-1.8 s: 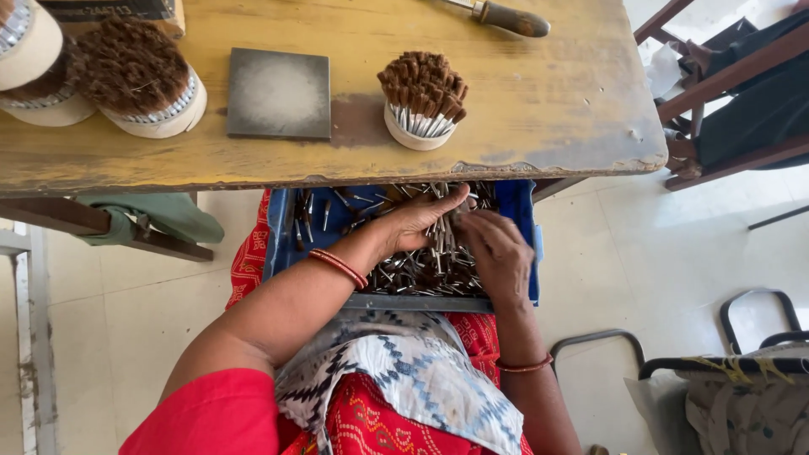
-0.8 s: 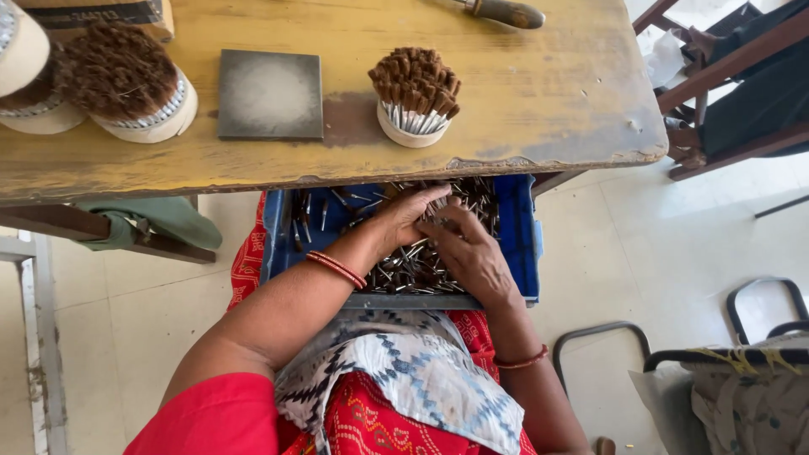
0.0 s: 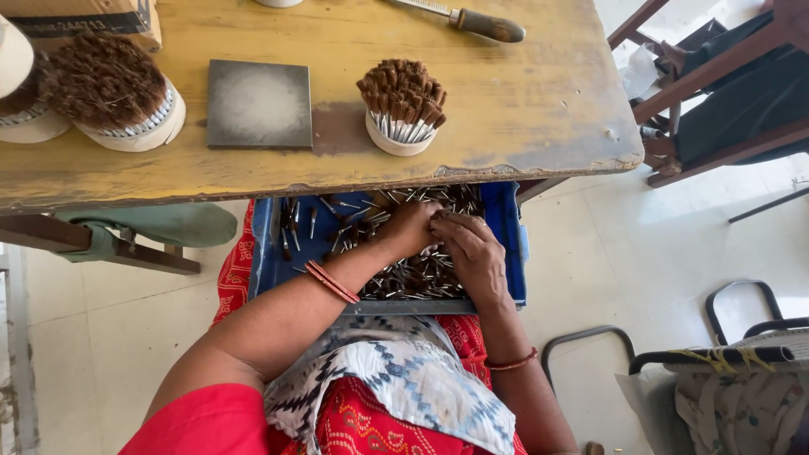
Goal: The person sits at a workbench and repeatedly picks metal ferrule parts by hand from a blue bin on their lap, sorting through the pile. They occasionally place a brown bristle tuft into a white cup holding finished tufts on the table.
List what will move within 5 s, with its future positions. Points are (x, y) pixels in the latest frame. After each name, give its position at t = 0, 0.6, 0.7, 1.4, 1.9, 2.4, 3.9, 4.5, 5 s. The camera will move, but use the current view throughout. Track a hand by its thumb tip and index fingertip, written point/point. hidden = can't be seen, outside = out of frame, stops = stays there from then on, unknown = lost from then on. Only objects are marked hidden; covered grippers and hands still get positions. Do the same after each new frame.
left hand: (446, 237)/(444, 222) (458, 247)/(463, 229) (448, 233)/(448, 218) (453, 246)/(455, 220) (458, 238)/(460, 219) (454, 219)/(454, 209) (442, 231)/(447, 213) (445, 232)/(446, 220) (454, 233)/(453, 216)
right hand: (442, 234)/(440, 217) (424, 247)/(448, 196) (425, 249)/(436, 210) (450, 230)/(469, 195) (465, 220)/(465, 215) (455, 229)/(457, 218) (439, 228)/(439, 208) (441, 239)/(440, 229) (450, 228)/(456, 208)

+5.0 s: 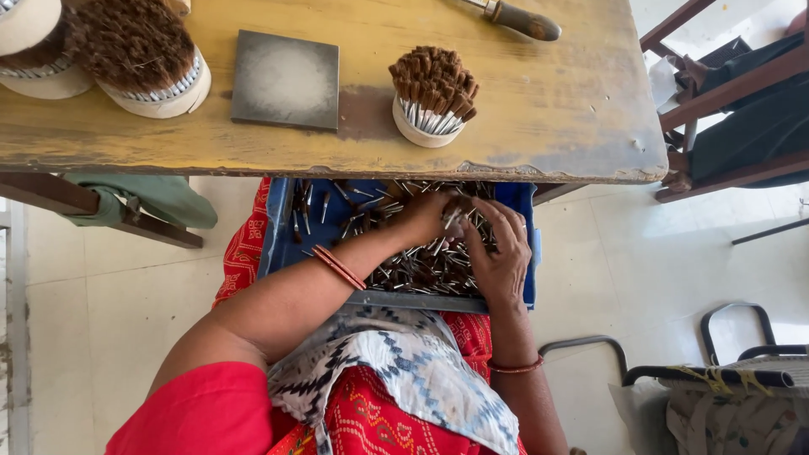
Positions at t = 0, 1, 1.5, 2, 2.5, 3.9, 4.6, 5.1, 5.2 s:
bunch of brown bristle tufts in metal ferrules: (454, 215) (444, 209) (445, 217) (449, 206) (443, 213) (447, 232) (455, 215) (452, 226) (447, 228)
left hand: (467, 228)/(466, 211) (456, 187)/(462, 196) (464, 194)/(473, 205) (464, 228)/(459, 220) (466, 206)/(470, 204) (467, 252)/(476, 238) (465, 232)/(470, 223) (469, 235)/(479, 216) (465, 251)/(471, 236)
right hand: (466, 224)/(473, 205) (454, 241)/(440, 220) (449, 235)/(453, 218) (454, 232)/(465, 208) (471, 224)/(476, 216) (437, 251)/(451, 197) (457, 232)/(460, 218) (434, 243)/(461, 200) (433, 252)/(448, 200)

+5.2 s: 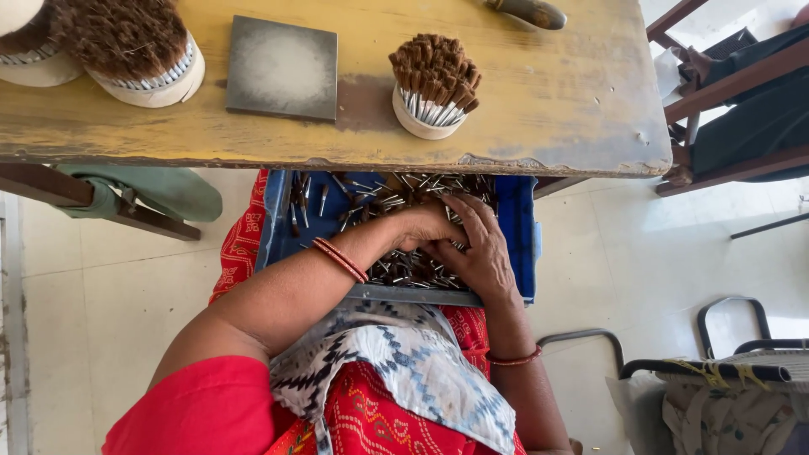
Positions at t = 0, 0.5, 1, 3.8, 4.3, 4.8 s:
bunch of brown bristle tufts in metal ferrules: (450, 220) (461, 211) (454, 216) (469, 202) (463, 225) (440, 208)
left hand: (468, 243)/(475, 228) (461, 231)/(463, 221) (474, 235)/(487, 217) (482, 220)/(476, 216) (477, 243)/(470, 236) (454, 225)/(449, 221)
right hand: (435, 244)/(452, 191) (449, 232)/(466, 198) (449, 234)/(477, 184) unknown

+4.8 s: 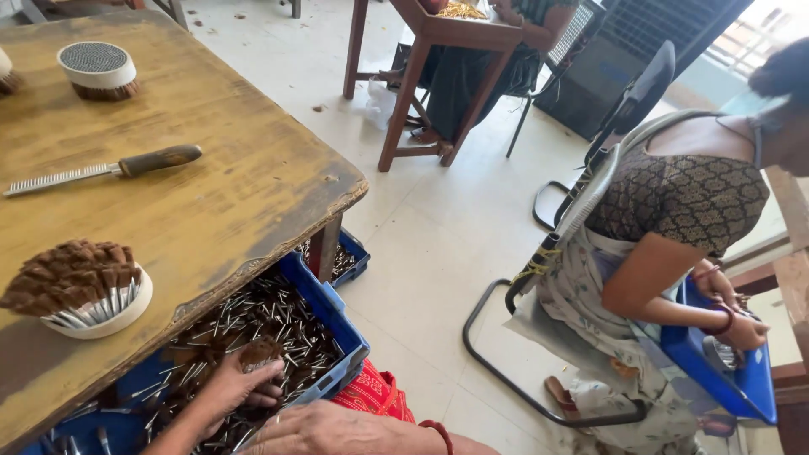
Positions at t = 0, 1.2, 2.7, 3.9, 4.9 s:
bunch of brown bristle tufts in metal ferrules: (260, 356) (251, 362) (159, 320) hidden hidden
left hand: (282, 360)/(282, 356) (268, 337)/(282, 326) (141, 359)/outside (138, 331)/outside (159, 280)/(137, 283)

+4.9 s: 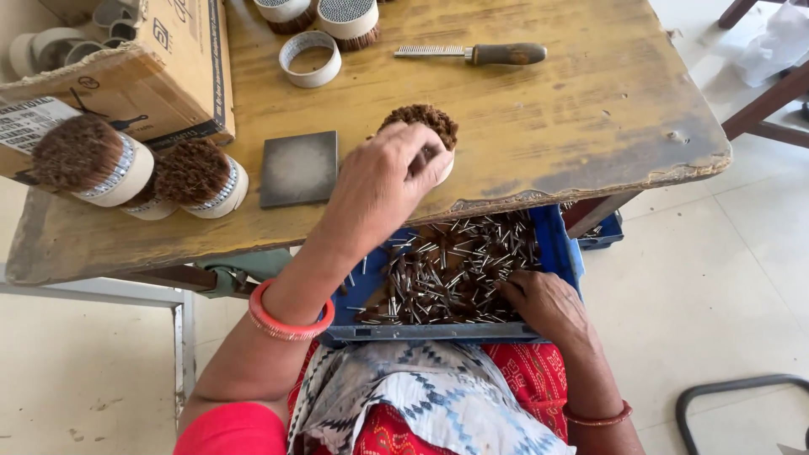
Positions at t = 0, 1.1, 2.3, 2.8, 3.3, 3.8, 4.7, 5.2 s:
bunch of brown bristle tufts in metal ferrules: hidden hidden hidden hidden (473, 280) (463, 252) (470, 259) (458, 254)
left hand: (453, 170)/(436, 164) (421, 187)/(418, 175) (439, 290)/(442, 235) (510, 285)/(495, 240) (484, 300)/(492, 283) (471, 246)/(478, 250) (484, 284)/(477, 253) (477, 252)/(477, 252)
right hand: (502, 285)/(510, 289) (500, 283)/(507, 286) (498, 296)/(511, 307) (499, 292)/(511, 302) (470, 288)/(469, 246) (454, 263)/(459, 250) (458, 264)/(459, 240) (466, 257)/(465, 250)

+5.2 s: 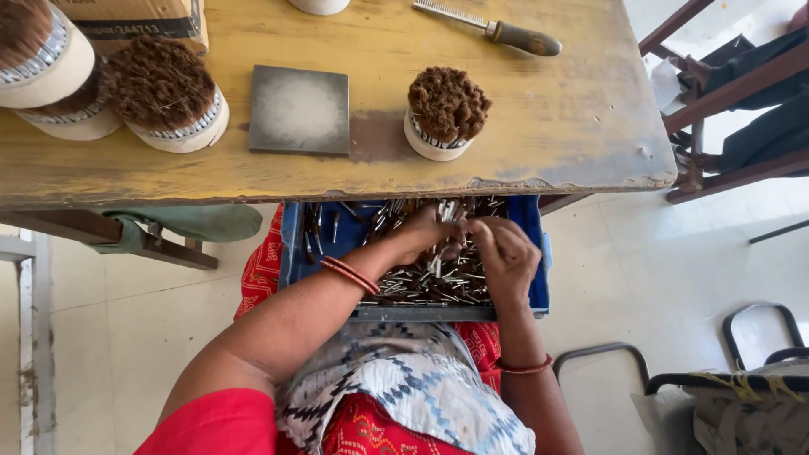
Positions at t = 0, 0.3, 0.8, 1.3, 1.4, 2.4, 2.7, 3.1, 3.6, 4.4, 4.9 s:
bunch of brown bristle tufts in metal ferrules: (446, 227) (450, 226) (453, 226) (448, 238) (443, 234) (438, 236) (448, 229) (436, 231) (427, 231) (414, 230) (441, 223)
left hand: (468, 228)/(465, 228) (465, 252)/(459, 243) (466, 240)/(462, 233) (466, 208)/(474, 219) (466, 210)/(469, 210) (460, 221)/(459, 221) (461, 238)/(460, 231) (461, 214)/(464, 215) (444, 245)/(452, 239) (434, 217)/(440, 205) (451, 240)/(463, 212)
right hand: (471, 231)/(471, 225) (467, 238)/(460, 227) (478, 230)/(486, 213) (476, 237)/(476, 223) (448, 249)/(452, 230) (459, 242)/(461, 227) (460, 234)/(462, 217) (445, 248)/(454, 221) (457, 275)/(466, 241) (448, 261)/(467, 219) (465, 225)/(467, 211)

